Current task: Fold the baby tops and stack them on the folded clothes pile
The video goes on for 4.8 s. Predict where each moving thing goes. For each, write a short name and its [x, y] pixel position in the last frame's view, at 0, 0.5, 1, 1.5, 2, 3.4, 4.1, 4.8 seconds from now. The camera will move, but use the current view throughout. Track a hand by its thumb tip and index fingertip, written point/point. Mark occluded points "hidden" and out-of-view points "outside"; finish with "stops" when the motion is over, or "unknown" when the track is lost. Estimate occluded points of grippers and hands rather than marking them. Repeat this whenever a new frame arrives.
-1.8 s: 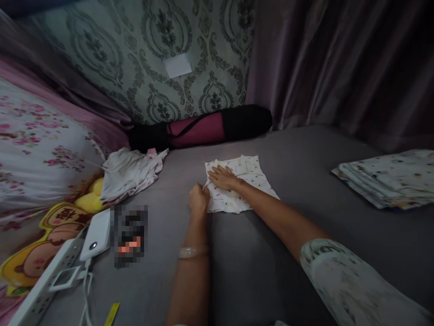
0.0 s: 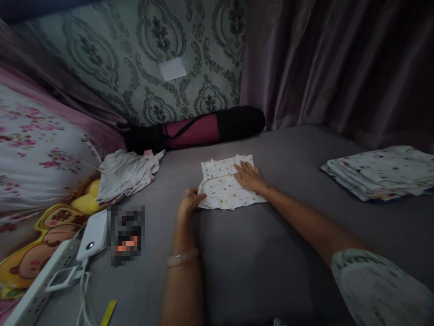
left hand: [204, 195]/[202, 198] [206, 197]/[196, 182] [207, 208]/[208, 195] [204, 202]/[212, 197] [201, 208]/[215, 203] [205, 177]/[204, 178] [204, 178]/[203, 182] [229, 183]/[227, 180]
right hand: [234, 175]/[234, 166] [260, 181]/[260, 170] [274, 201]/[258, 192] [267, 192]/[249, 190] [279, 197]/[257, 193] [258, 168]/[257, 167] [261, 168]/[263, 170] [234, 174]/[233, 173]

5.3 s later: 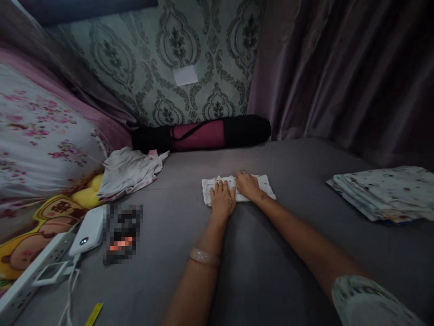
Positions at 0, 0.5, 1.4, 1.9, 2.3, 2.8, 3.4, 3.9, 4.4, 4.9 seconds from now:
left hand: [234, 188]/[226, 181] [234, 189]/[228, 181] [230, 188]/[224, 180] [224, 188]/[217, 179] [221, 188]/[213, 182] [226, 182]/[219, 174] [232, 188]/[230, 179] [232, 186]/[227, 178] [224, 186]/[217, 179] [222, 187]/[212, 181]
right hand: [237, 178]/[237, 177] [239, 180]/[237, 174] [239, 188]/[237, 178] [246, 184]/[251, 174] [249, 183]/[256, 176] [239, 183]/[240, 174] [236, 187]/[234, 178] [240, 185]/[239, 176] [245, 184]/[246, 176] [254, 182]/[258, 176]

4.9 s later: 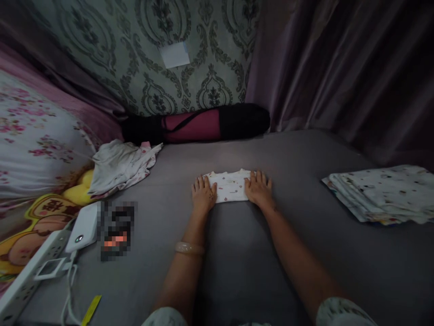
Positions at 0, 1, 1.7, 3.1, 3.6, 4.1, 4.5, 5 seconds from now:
white patterned baby top: [231, 187] [230, 186] [229, 162] [227, 186] stops
left hand: [215, 185]/[205, 177] [208, 182]/[207, 176] [198, 161]/[204, 159] [223, 182]/[223, 174] [218, 181]/[215, 173] [203, 177]/[200, 175] [199, 178]/[199, 184] [200, 179]/[199, 182]
right hand: [247, 179]/[253, 172] [253, 177]/[252, 170] [265, 161]/[258, 157] [226, 186]/[224, 175] [225, 184]/[224, 174] [242, 174]/[238, 171] [254, 176]/[256, 179] [253, 177]/[255, 175]

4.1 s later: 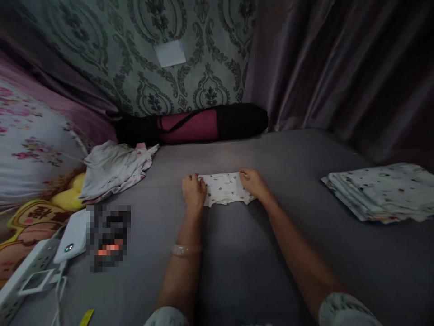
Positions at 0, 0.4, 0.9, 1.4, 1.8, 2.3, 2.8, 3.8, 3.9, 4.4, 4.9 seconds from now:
left hand: [201, 179]/[198, 176] [198, 180]/[198, 186] [198, 181]/[197, 184] [197, 182]/[195, 184] [209, 174]/[209, 172] [224, 185]/[220, 176] [221, 185]/[215, 177] [221, 187]/[218, 176] [223, 189]/[220, 179] [215, 188]/[211, 178] unknown
right hand: [241, 175]/[238, 172] [254, 177]/[256, 180] [253, 178]/[255, 176] [255, 179]/[255, 177] [239, 174]/[236, 168] [226, 187]/[223, 177] [230, 185]/[229, 176] [227, 189]/[224, 178] [225, 190]/[222, 180] [235, 186]/[233, 175] [254, 174]/[253, 176]

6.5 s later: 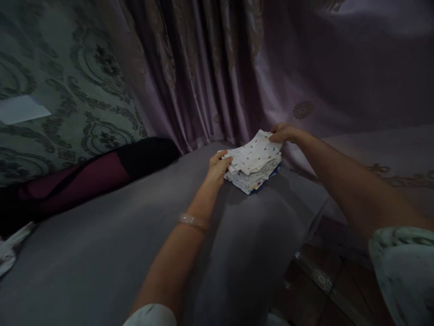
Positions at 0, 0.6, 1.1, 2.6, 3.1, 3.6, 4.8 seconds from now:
white patterned baby top: [252, 155] [257, 159] [255, 164] hidden hidden hidden hidden
plain white long-sleeved baby top: [8, 252] [8, 252] [8, 252] [8, 252] outside outside outside
left hand: [233, 158]/[228, 151] [242, 168]/[237, 161] [245, 174]/[239, 168] [99, 242]/[106, 240] outside outside [72, 210]/[84, 203]
right hand: [271, 140]/[269, 139] [273, 142]/[271, 140] [273, 150]/[271, 146] unknown

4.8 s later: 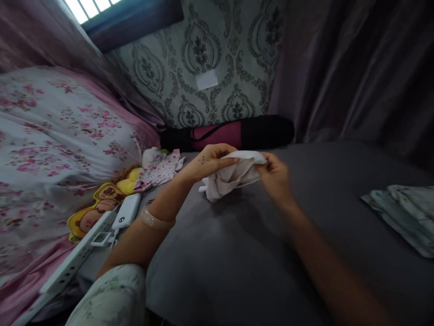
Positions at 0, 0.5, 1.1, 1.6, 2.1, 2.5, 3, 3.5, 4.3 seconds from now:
plain white long-sleeved baby top: [231, 175] [281, 168] [294, 171] [248, 177] [248, 174] [248, 178] [248, 167] [249, 158] [255, 144]
left hand: [241, 159]/[242, 156] [258, 183]/[241, 168] [236, 167]/[239, 165] [221, 143]/[221, 138] [216, 134]/[215, 138] [215, 150]/[214, 153] [210, 138]/[206, 138] [215, 130]/[211, 136] [209, 114]/[209, 122]
right hand: [255, 159]/[253, 157] [293, 104]/[288, 105] [331, 109]/[323, 106] [296, 137]/[287, 137] [286, 140]/[279, 141] [283, 141]/[285, 147] [290, 130]/[290, 133] [291, 119]/[293, 123] [296, 94]/[294, 101]

